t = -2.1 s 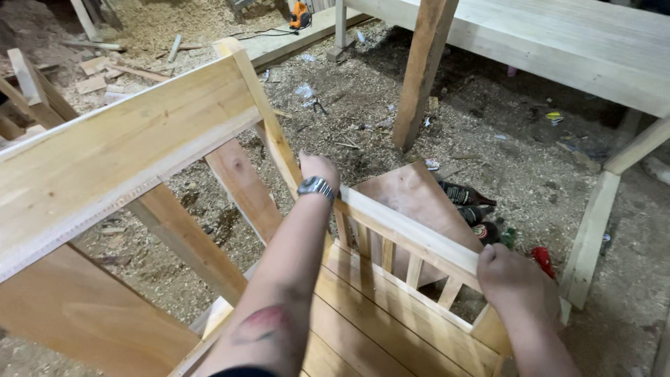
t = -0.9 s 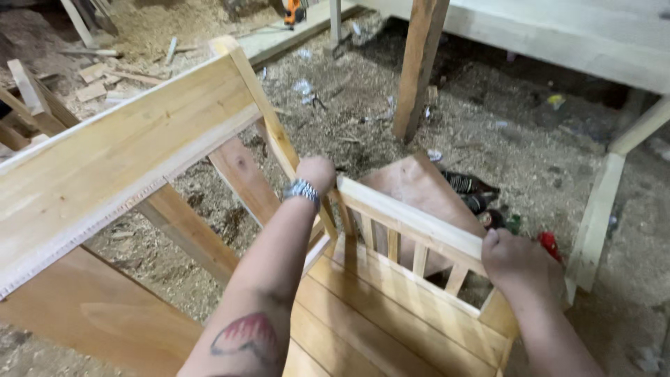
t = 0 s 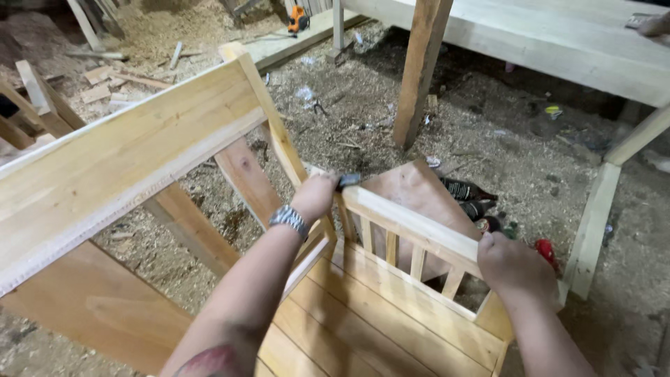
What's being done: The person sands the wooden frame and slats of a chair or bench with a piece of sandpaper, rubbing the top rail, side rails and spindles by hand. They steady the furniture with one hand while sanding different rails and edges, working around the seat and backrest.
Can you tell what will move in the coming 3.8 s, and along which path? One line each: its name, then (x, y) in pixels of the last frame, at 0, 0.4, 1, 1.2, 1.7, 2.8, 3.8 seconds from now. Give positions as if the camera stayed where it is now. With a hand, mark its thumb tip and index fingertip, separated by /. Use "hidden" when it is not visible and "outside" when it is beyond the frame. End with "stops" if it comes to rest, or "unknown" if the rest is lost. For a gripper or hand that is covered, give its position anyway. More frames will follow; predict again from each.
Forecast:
dark gray sandpaper piece: (347, 181) (351, 184) (359, 186) (362, 190) (363, 191) (383, 200) (390, 203)
left hand: (332, 184)/(336, 181) (334, 187)/(338, 185) (343, 193)/(346, 189) (346, 193)/(351, 186) (348, 194)/(350, 193) (381, 198)/(371, 202) (390, 201)/(381, 203)
right hand: (497, 238)/(494, 251) (491, 235)/(491, 247) (489, 232)/(488, 245) (489, 233)/(489, 246) (483, 232)/(485, 244) (469, 275)/(478, 249) (466, 275)/(479, 253)

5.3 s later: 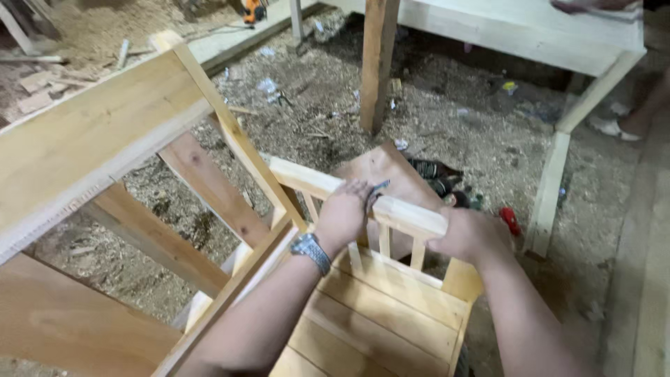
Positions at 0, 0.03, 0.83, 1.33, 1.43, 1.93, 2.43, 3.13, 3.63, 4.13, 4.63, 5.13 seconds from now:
dark gray sandpaper piece: (375, 193) (375, 192) (386, 195) (402, 208) (405, 212) (419, 207) (451, 222) (477, 244) (433, 232) (437, 229) (440, 227) (469, 246)
left hand: (372, 191)/(370, 186) (374, 193)/(371, 184) (381, 200)/(382, 204) (393, 210)/(392, 200) (401, 215)/(402, 198) (411, 222)/(415, 204) (433, 229)/(436, 211) (475, 254)/(482, 224) (404, 206)/(402, 201) (413, 199)/(408, 206) (415, 197)/(410, 202) (420, 198)/(411, 207)
right hand: (430, 247)/(440, 224) (430, 247)/(441, 225) (423, 238)/(431, 204) (443, 199)/(444, 185) (453, 197)/(450, 184) (467, 192)/(457, 183) (495, 188)/(478, 181) (490, 199)/(488, 192) (438, 218)/(451, 202) (441, 215)/(460, 191) (435, 245)/(444, 202) (460, 260)/(489, 223)

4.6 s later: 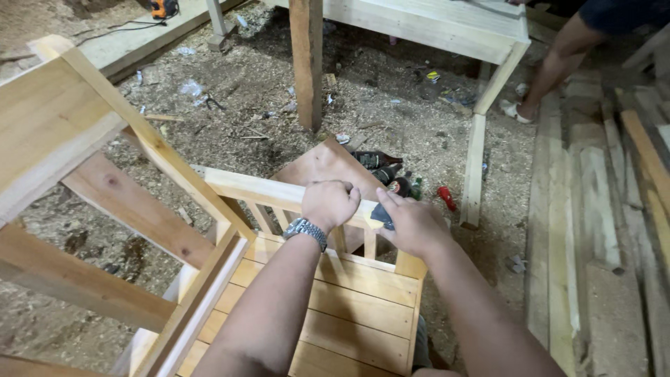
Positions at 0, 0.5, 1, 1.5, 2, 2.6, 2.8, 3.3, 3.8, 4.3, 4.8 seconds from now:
dark gray sandpaper piece: (382, 215) (408, 228) (413, 198) (425, 199) (455, 212) (442, 227) hidden hidden hidden hidden hidden
right hand: (380, 232)/(382, 191) (402, 242)/(423, 205) (413, 196)/(416, 200) (422, 201)/(426, 188) (446, 199)/(446, 190) (435, 221)/(441, 196) (423, 202)/(429, 183) (388, 194)/(395, 172) (373, 201)/(381, 177) (369, 205)/(374, 181) (365, 209)/(370, 182)

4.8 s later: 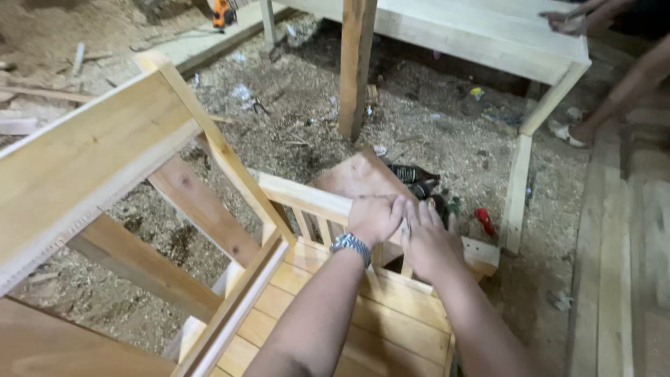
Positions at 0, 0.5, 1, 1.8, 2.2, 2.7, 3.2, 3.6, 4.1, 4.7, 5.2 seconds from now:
dark gray sandpaper piece: hidden (408, 219) (411, 229) (413, 235) (427, 248) (382, 224) (333, 205) (383, 228) (352, 213) (319, 198) (408, 236)
left hand: (403, 199)/(400, 207) (394, 200)/(397, 205) (388, 183)/(393, 185) (422, 248)/(416, 210) (430, 252)/(430, 219) (378, 227)/(381, 210) (327, 216)/(332, 197) (381, 236)/(386, 217) (325, 213)/(327, 196) (320, 201)/(319, 186) (404, 238)/(408, 218)
right hand: (404, 227)/(412, 199) (397, 226)/(412, 188) (428, 221)/(426, 211) (430, 211)/(432, 204) (428, 208)/(428, 206) (421, 209)/(427, 208) (430, 212)/(431, 220) (429, 216)/(433, 228) (427, 216)/(435, 231) (426, 213)/(431, 225) (430, 211)/(431, 217)

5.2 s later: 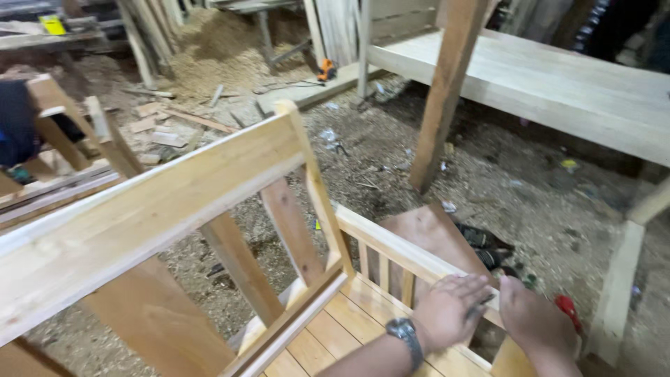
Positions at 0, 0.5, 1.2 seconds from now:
dark gray sandpaper piece: (478, 305) (421, 253) (424, 244)
left hand: (474, 306)/(481, 285) (420, 260)/(418, 261) (386, 223)/(390, 218)
right hand: (507, 285)/(508, 293) (493, 308)/(518, 285) (428, 244)/(431, 243)

